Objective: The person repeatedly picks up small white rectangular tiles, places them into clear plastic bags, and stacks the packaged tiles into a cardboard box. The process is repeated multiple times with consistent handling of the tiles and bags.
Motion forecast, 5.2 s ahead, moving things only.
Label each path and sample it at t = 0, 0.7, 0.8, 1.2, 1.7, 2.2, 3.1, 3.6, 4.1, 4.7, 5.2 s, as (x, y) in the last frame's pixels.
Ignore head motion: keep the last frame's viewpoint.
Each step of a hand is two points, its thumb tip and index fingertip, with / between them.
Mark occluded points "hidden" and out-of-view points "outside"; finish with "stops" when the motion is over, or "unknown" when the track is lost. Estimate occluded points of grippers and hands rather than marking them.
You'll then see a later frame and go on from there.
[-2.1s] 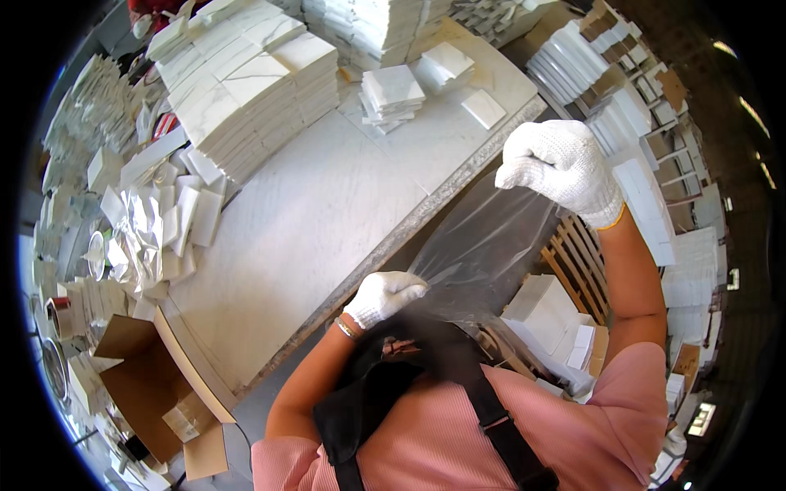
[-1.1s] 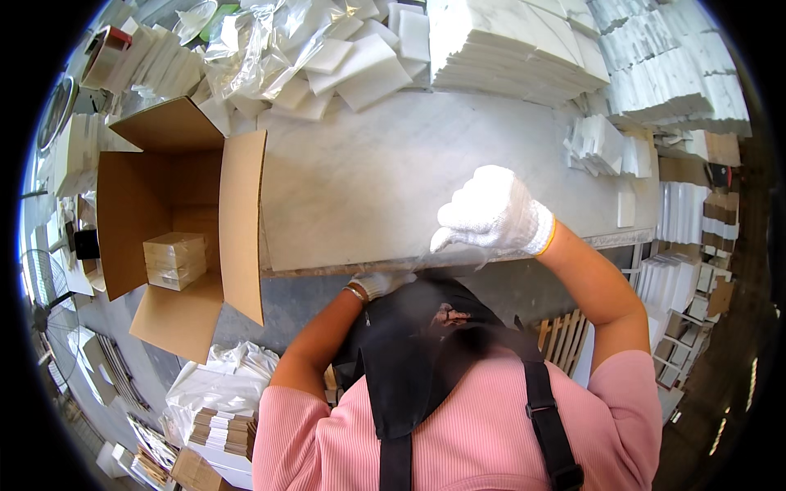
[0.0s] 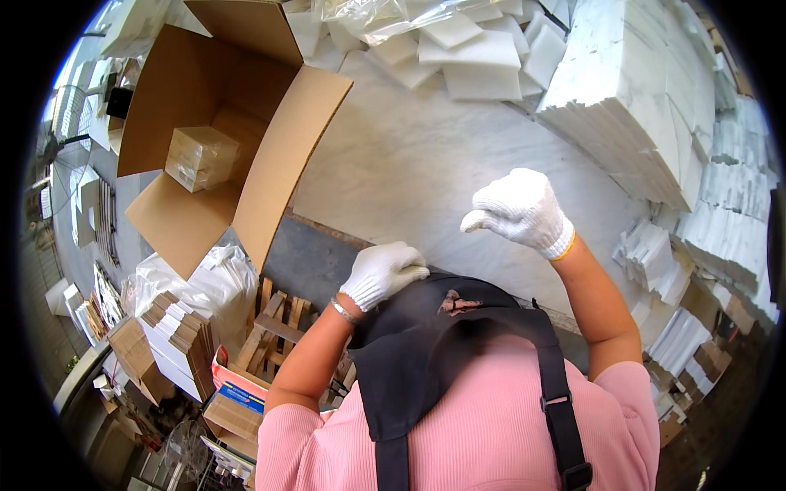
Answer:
clear plastic wrapping sheet: (445, 248) (515, 186) (510, 196) (509, 203) (499, 196) (495, 194) (492, 193) (503, 205) (497, 193) stops
left hand: (423, 271)/(418, 260) (491, 187)/(492, 172) (489, 182)/(488, 177) (494, 156)/(490, 160) (484, 146)/(475, 144) (481, 137)/(474, 132) (474, 136)/(467, 129) (476, 136)/(466, 129) (472, 143)/(465, 133) (471, 158)/(467, 146) (471, 159)/(467, 146)
right hand: (466, 229)/(483, 208) (497, 204)/(493, 161) (504, 218)/(502, 167) (528, 203)/(532, 183) (528, 180)/(544, 163) (525, 158)/(546, 128) (527, 167)/(534, 148) (551, 183)/(561, 166) unknown

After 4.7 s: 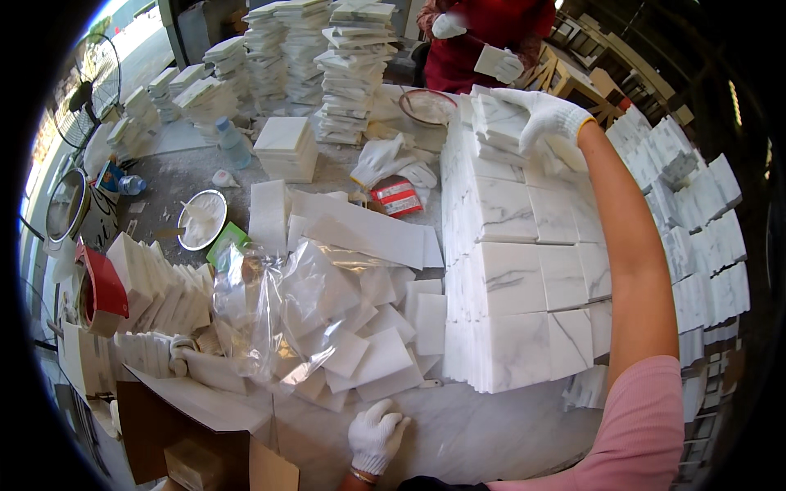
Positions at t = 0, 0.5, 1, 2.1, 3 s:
white marble tiles, first bunch: (501, 113) (501, 115) (496, 117) (423, 476) (424, 479)
left hand: (407, 422)/(398, 419) (406, 423)/(398, 420) (407, 422)/(398, 419) (403, 398)/(394, 398) (402, 400)/(393, 398)
right hand: (528, 148)/(493, 93) (533, 146)/(488, 92) (511, 149)/(488, 89) (430, 485)/(411, 455) (426, 481)/(419, 438)

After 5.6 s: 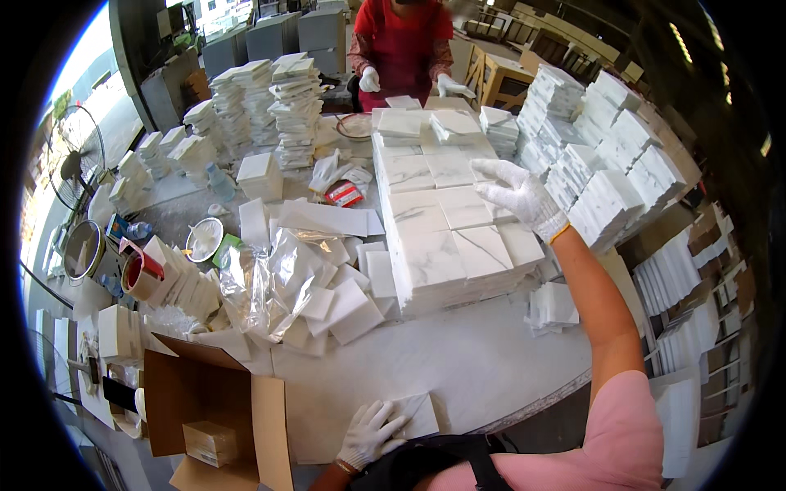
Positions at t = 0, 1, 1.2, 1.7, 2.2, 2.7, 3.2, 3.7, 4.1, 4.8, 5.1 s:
clear plastic wrapping sheet: (405, 388) (405, 388) (405, 388) (405, 388) (405, 388) (405, 388) (431, 458) (432, 450) (422, 457) (426, 460) (426, 466)
white marble tiles, second bunch: (454, 123) (412, 121) (425, 268) (402, 419) (404, 420) (410, 418) stops
left hand: (402, 439)/(406, 416) (404, 441)/(408, 420) (410, 442)/(409, 420) (398, 450)/(392, 440) (407, 438)/(389, 390) (400, 434)/(395, 387) (403, 471)/(377, 457) (414, 457)/(411, 453) (413, 475)/(408, 467) (409, 483)/(409, 469) (425, 486)/(417, 472)
right hand: (478, 196)/(473, 168) (424, 143)/(412, 94) (462, 301)/(418, 217) (424, 427)/(390, 396) (430, 430)/(402, 395) (428, 427)/(403, 392) (462, 451)/(473, 443) (437, 465)/(439, 460) (451, 468)/(450, 450) outside outside

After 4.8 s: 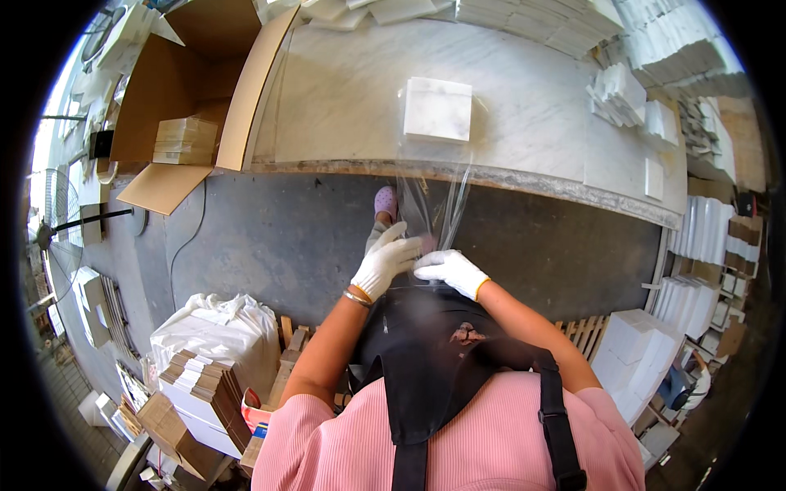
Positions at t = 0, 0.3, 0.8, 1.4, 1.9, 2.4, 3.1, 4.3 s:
clear plastic wrapping sheet: (435, 203) (433, 204) (435, 224) (446, 47) (449, 54) (437, 47) (455, 57) (443, 50)
white marble tiles, third bunch: (624, 92) (624, 92) (624, 92) (624, 92) (624, 92) (624, 92) (624, 92) (445, 116)
left hand: (402, 241)/(406, 228) (421, 245)/(415, 228) (393, 276)/(394, 283) (383, 42)/(404, 38) (430, 82)/(414, 77) (420, 82)/(412, 80) (414, 81)/(405, 79) (423, 77)/(413, 75)
right hand: (419, 272)/(415, 268) (416, 277)/(420, 283) (428, 297)/(428, 300) (496, 46)/(473, 57) (470, 34)/(448, 37) (446, 96)/(462, 58) (626, 113)/(644, 86) (455, 107)/(446, 93)

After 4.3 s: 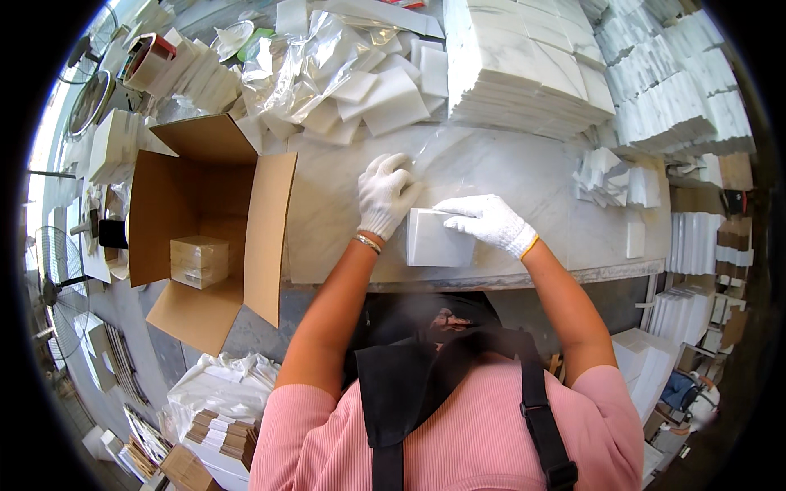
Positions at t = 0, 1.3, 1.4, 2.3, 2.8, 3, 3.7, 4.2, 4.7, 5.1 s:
clear plastic wrapping sheet: (436, 160) (421, 173) (422, 170) (429, 166) (431, 166) (432, 160) (459, 157) (452, 185) (427, 296) (439, 294)
white marble tiles, fourth bunch: (645, 187) (645, 187) (645, 187) (544, 201) (436, 237) stops
left hand: (417, 186)/(408, 186) (392, 192)/(386, 192) (390, 194)/(385, 194) (410, 190)/(400, 190) (418, 185)/(409, 185) (416, 184)/(411, 180) (430, 124)/(431, 127) (424, 172)/(425, 166) (377, 272)/(386, 277) (419, 288)/(412, 291)
right hand: (449, 229)/(441, 209) (559, 199)/(580, 161) (627, 181)/(646, 169) (548, 237)/(566, 173) (443, 265)/(423, 217) (441, 267)/(422, 217) (475, 155)/(478, 144) (491, 205)/(489, 190) (464, 318)/(463, 315) (460, 320)/(460, 315)

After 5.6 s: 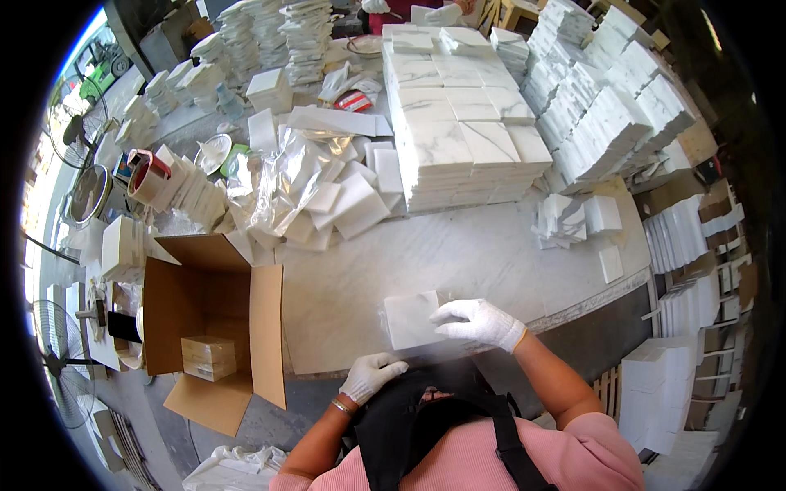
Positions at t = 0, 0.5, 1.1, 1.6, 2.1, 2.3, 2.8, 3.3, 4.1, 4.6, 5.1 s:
clear plastic wrapping sheet: (415, 341) (414, 345) (426, 354) (428, 346) (413, 344) (415, 348) (424, 352) (418, 326) (416, 317) (432, 349) (428, 349)
white marble tiles, fifth bunch: (413, 43) (413, 43) (405, 47) (430, 197) (417, 318) (414, 317) (418, 313) (418, 313) (415, 324) (426, 356) (422, 355)
left hand: (403, 366)/(401, 366) (398, 374)/(400, 374) (404, 386)/(408, 389) (413, 371)/(408, 371) (414, 366)/(405, 367) (413, 365)/(406, 365) (411, 376)/(409, 378) (384, 342)/(404, 334) (399, 310)/(387, 293) (428, 339)/(426, 319) (415, 343)/(409, 310)
right hand: (444, 331)/(440, 323) (440, 73)/(439, 52) (411, 63)/(402, 36) (451, 229)/(408, 161) (424, 341)/(399, 296) (424, 341)/(400, 294) (441, 355)/(450, 325) (466, 318)/(444, 320) (423, 323)/(420, 289) (440, 362)/(453, 334) (435, 362)/(443, 333)

